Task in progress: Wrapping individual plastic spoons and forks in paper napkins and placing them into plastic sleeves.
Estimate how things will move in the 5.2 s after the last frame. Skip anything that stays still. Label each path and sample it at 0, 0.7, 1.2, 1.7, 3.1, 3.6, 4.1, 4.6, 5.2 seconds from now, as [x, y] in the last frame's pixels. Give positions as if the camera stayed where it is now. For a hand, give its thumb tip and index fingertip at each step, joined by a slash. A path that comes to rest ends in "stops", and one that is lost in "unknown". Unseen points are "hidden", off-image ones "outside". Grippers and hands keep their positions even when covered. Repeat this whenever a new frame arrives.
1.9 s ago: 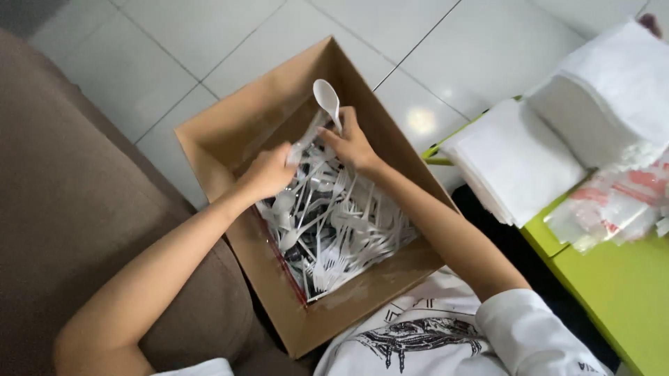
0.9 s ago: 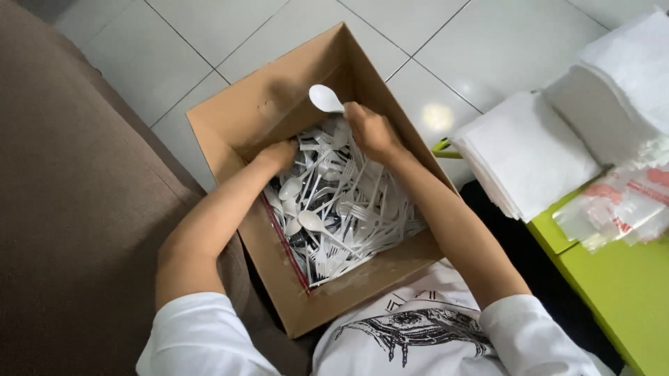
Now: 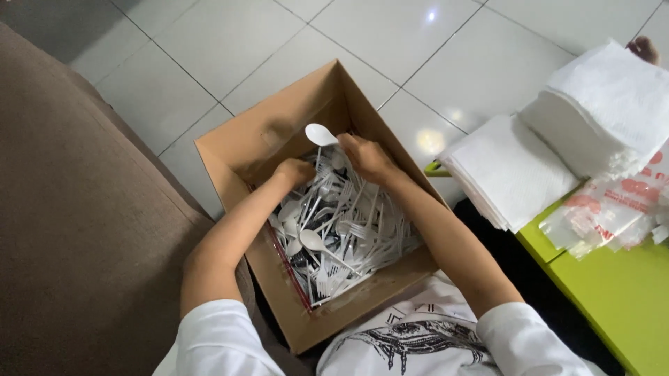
white plastic spoon: [337, 141] [335, 137] [320, 157] [331, 154] [335, 147] [338, 142] [339, 133] [341, 130] [336, 139]
white plastic fork: hidden [323, 192] [309, 214] hidden [316, 147] [280, 180] [289, 170] [418, 254] [413, 236]
left hand: [305, 171]/[310, 174] [326, 198]/[332, 185] [328, 211]/[324, 209] [284, 191]/[288, 189] [307, 157]/[304, 159] [307, 179]/[305, 176] [315, 175]/[313, 176] [414, 257]/[418, 253] [394, 253]/[404, 230]
right hand: [343, 149]/[345, 149] [340, 147]/[331, 139] [329, 170]/[322, 158] [339, 168]/[333, 154] [343, 159]/[336, 148] [347, 156]/[338, 145] [347, 150]/[339, 139] [348, 143]/[339, 134] [345, 153]/[334, 144]

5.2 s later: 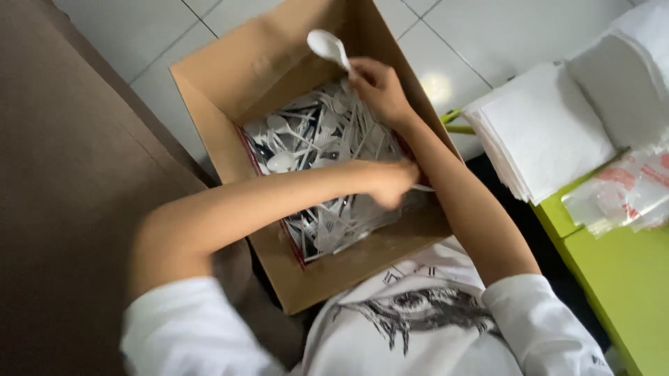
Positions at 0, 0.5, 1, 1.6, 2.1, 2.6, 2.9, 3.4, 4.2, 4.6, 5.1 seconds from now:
white plastic spoon: [343, 62] [321, 103] [319, 97] [350, 58] [318, 80] [326, 82] [319, 85] [326, 70] outside outside outside
white plastic fork: [412, 186] [365, 156] [317, 125] [319, 83] [310, 72] [322, 80] [316, 85] [324, 70] outside outside outside
white paper napkin: [541, 129] [541, 129] [541, 129] [541, 129] [541, 129] [541, 129] [541, 129] [541, 129] [541, 129] [519, 129] outside
left hand: [389, 202]/[403, 179] [347, 159]/[346, 145] [334, 135]/[334, 129] [316, 93]/[319, 79] [304, 79]/[298, 43] [312, 55]/[321, 50] [309, 71]/[318, 59] [313, 53]/[323, 51] [549, 155]/[561, 101] [537, 157]/[530, 115] outside
right hand: [351, 81]/[340, 68] [334, 111]/[322, 108] [332, 121]/[324, 116] [352, 79]/[346, 68] [330, 100]/[318, 96] [333, 89]/[321, 91] [331, 97]/[318, 89] [339, 83]/[335, 89] outside outside outside

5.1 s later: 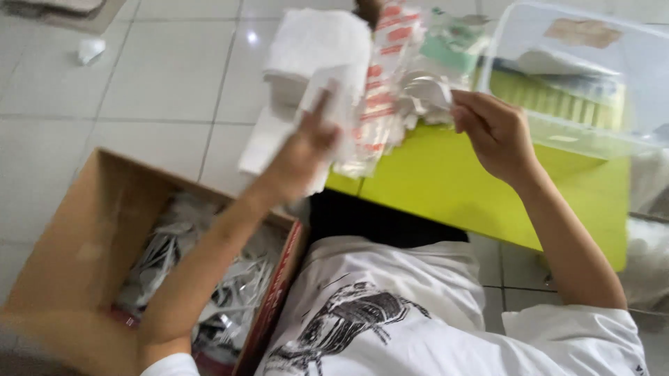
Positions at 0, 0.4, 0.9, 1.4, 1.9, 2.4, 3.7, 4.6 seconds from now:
white plastic spoon: [443, 98] [551, 125] [421, 179] [385, 190] [405, 186] [550, 174] hidden hidden
white plastic fork: [441, 102] [551, 128] [420, 181] [385, 192] [404, 188] [549, 176] hidden hidden
white paper napkin: [326, 115] [445, 176] [452, 169] [449, 175] [470, 182] [443, 179] [447, 168] [444, 167]
left hand: [345, 128]/[336, 83] [448, 237]/[467, 184] [453, 250]/[444, 209] [450, 217]/[478, 213] [445, 239]/[454, 214] [434, 231]/[443, 189] [419, 189]/[425, 188] [421, 188]/[425, 185]
right hand: [455, 112]/[446, 97] [556, 145]/[548, 133] [430, 191]/[440, 187] [398, 195]/[407, 191] [433, 185]/[424, 177] [526, 193]/[529, 179] [474, 194]/[471, 189] [481, 197]/[475, 188]

